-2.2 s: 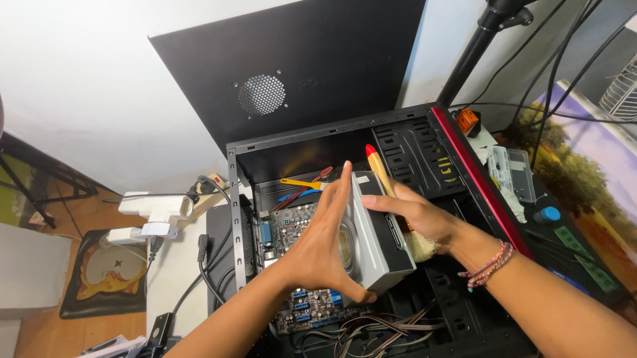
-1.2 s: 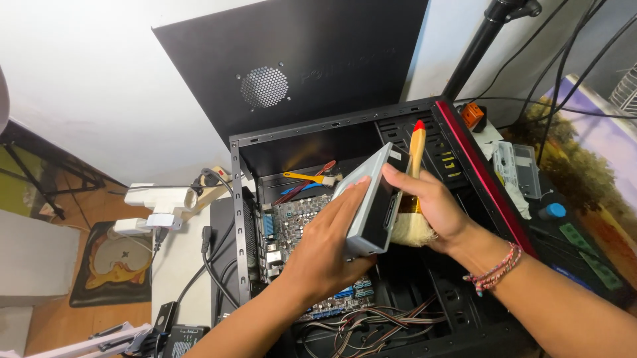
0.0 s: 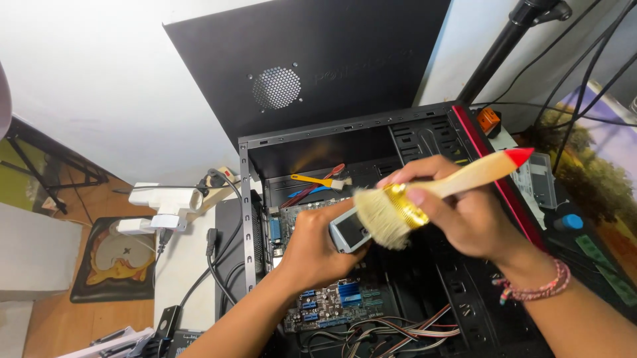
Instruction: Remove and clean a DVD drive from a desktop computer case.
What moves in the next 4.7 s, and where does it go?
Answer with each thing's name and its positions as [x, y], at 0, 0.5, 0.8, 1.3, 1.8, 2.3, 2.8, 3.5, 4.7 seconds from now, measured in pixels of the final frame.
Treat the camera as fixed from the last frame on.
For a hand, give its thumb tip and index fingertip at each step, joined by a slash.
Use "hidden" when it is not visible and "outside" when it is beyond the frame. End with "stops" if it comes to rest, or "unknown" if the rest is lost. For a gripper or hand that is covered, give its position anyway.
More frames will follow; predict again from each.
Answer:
silver DVD drive: [352, 227] [363, 219] [360, 220] [371, 224] [370, 223] [345, 233] [350, 231] [370, 215] [325, 184]
large wooden paintbrush with red tip: [438, 189] [446, 178] [444, 179] [463, 167] [465, 168] [431, 202] [440, 191] [475, 158] [426, 177]
left hand: [365, 244]/[370, 195] [363, 241]/[367, 195] [362, 242]/[369, 194] [363, 250]/[374, 202] [369, 249]/[375, 201] [368, 248]/[371, 203] [367, 246]/[372, 212] [367, 241]/[367, 192] [331, 205]/[315, 164]
right hand: [413, 196]/[399, 184] [421, 182]/[408, 174] [425, 177]/[411, 171] [435, 168]/[422, 165] [436, 169]/[422, 167] [411, 194]/[398, 184] [407, 196]/[397, 179] [440, 158]/[431, 150] [412, 173]/[419, 149]

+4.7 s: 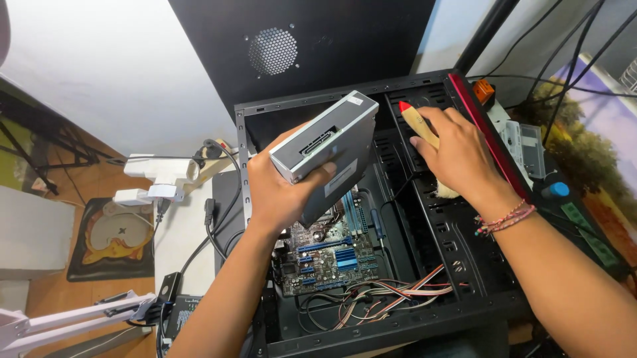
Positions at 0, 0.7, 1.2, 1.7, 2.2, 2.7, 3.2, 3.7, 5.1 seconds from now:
silver DVD drive: [326, 147] [295, 127] [276, 121] [276, 124] [281, 130] [283, 129] [286, 131] [290, 132] [352, 187]
large wooden paintbrush with red tip: [429, 139] [417, 132] [432, 149] stops
small yellow brush: [316, 148] [316, 148] [316, 148] hidden hidden hidden hidden [338, 135] [413, 143]
left hand: [333, 168]/[316, 126] [304, 151]/[283, 108] [291, 145]/[259, 105] [291, 147]/[261, 110] [293, 152]/[267, 114] [293, 154]/[270, 114] [295, 156]/[274, 116] [297, 160]/[276, 119] [350, 215]/[362, 162]
right hand: [414, 139]/[421, 114] [406, 134]/[411, 109] [338, 172]/[330, 161] [325, 167]/[324, 164] [326, 159]/[324, 155] [327, 156]/[325, 156] [328, 159]/[329, 154] [351, 145]/[351, 148] [388, 186]/[378, 167]

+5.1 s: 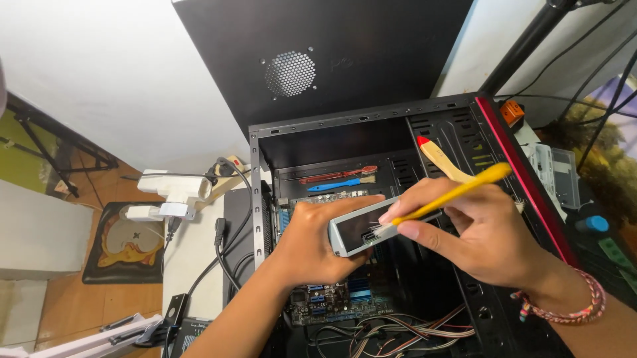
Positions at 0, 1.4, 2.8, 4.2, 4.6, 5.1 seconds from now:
silver DVD drive: [368, 225] [372, 238] [373, 235] stops
small yellow brush: [443, 200] [433, 247] [442, 237] [436, 241] [438, 234] [440, 225]
left hand: [365, 254]/[380, 198] [366, 263]/[388, 214] [367, 265]/[388, 211] stops
right hand: [408, 231]/[398, 210] [407, 260]/[394, 246] [406, 250]/[396, 239] [412, 250]/[403, 241] [417, 243]/[409, 236] [414, 245]/[408, 236]

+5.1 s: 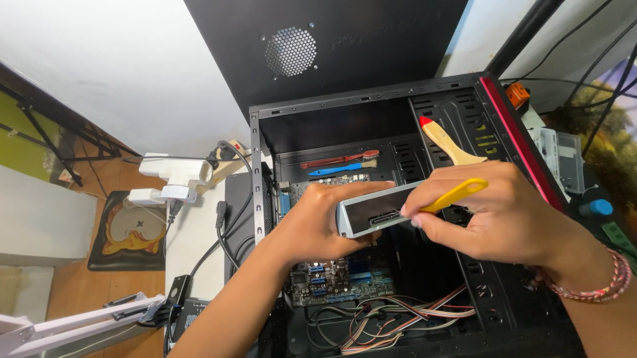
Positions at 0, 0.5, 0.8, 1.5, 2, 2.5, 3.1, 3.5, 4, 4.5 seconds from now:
silver DVD drive: [380, 209] [382, 209] [382, 208] [375, 211] [379, 209] [376, 211] [376, 211] [380, 210] [391, 204] [391, 201]
small yellow brush: [445, 199] [445, 199] [448, 194] [449, 226] [449, 207] [443, 213] [439, 208] [460, 195] [484, 164] [478, 161]
right hand: [418, 220]/[412, 210] [422, 221]/[415, 212] [425, 215]/[418, 205] [408, 237]/[394, 222] [414, 226]/[401, 212] [412, 227]/[399, 215] [413, 226]/[400, 213] [424, 219]/[413, 205] [438, 180]/[433, 169] [442, 169]/[440, 160]

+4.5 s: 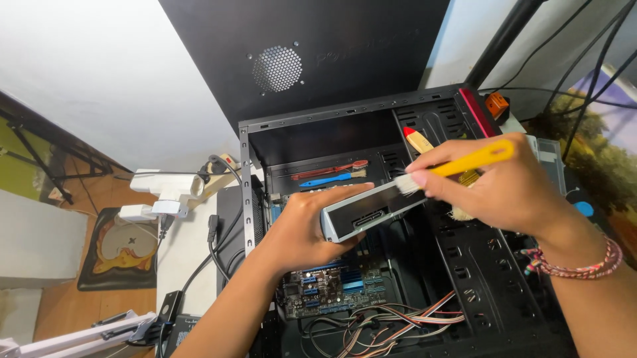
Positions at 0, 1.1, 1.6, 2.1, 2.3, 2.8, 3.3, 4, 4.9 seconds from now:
silver DVD drive: [376, 208] [375, 206] [369, 212] [370, 208] [367, 209] [379, 221] [381, 228] [377, 230] [384, 230]
small yellow brush: [455, 167] [437, 182] [423, 202] [428, 201] [429, 202] [437, 184] [417, 212] [409, 226] [398, 205]
left hand: [358, 237]/[371, 184] [362, 236]/[371, 185] [358, 238]/[362, 194] [344, 238]/[333, 194] [346, 239]/[331, 203] [352, 253]/[337, 213] [349, 256]/[339, 215] stops
right hand: [422, 176]/[420, 167] [407, 225]/[389, 165] [393, 226]/[386, 187] [392, 223]/[385, 184] [392, 226]/[383, 184] [412, 200]/[396, 185] [417, 206]/[406, 212] [392, 229]/[394, 224] [398, 208]/[386, 202]

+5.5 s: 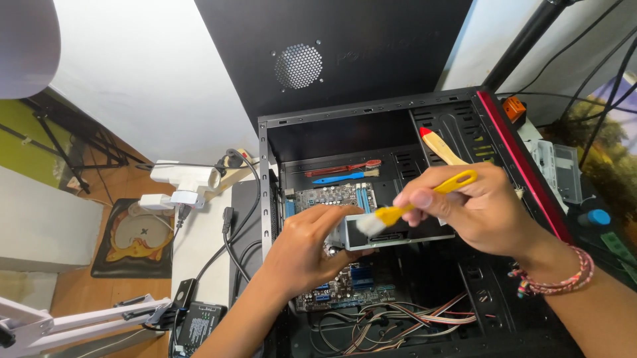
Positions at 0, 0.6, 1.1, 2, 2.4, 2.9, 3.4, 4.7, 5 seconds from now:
silver DVD drive: [398, 227] [391, 215] [382, 201] [377, 199] [380, 199] [379, 198] [379, 199] [381, 203] [390, 214]
small yellow brush: [417, 202] [446, 175] [471, 153] [445, 175] [474, 149] [453, 173] [456, 184] [463, 183] [440, 184]
left hand: [347, 252]/[354, 208] [362, 245]/[351, 202] [355, 233]/[344, 193] [353, 232]/[340, 192] [351, 230]/[339, 191] [345, 231]/[339, 191] [347, 233]/[339, 191] [349, 237]/[343, 195] [361, 243]/[352, 201]
right hand: [413, 201]/[399, 206] [447, 164]/[434, 175] [471, 143]/[458, 155] [449, 168]/[432, 172] [473, 135]/[460, 149] [457, 167]/[436, 172] [451, 179]/[433, 184] [453, 179]/[443, 185] [436, 179]/[422, 184]

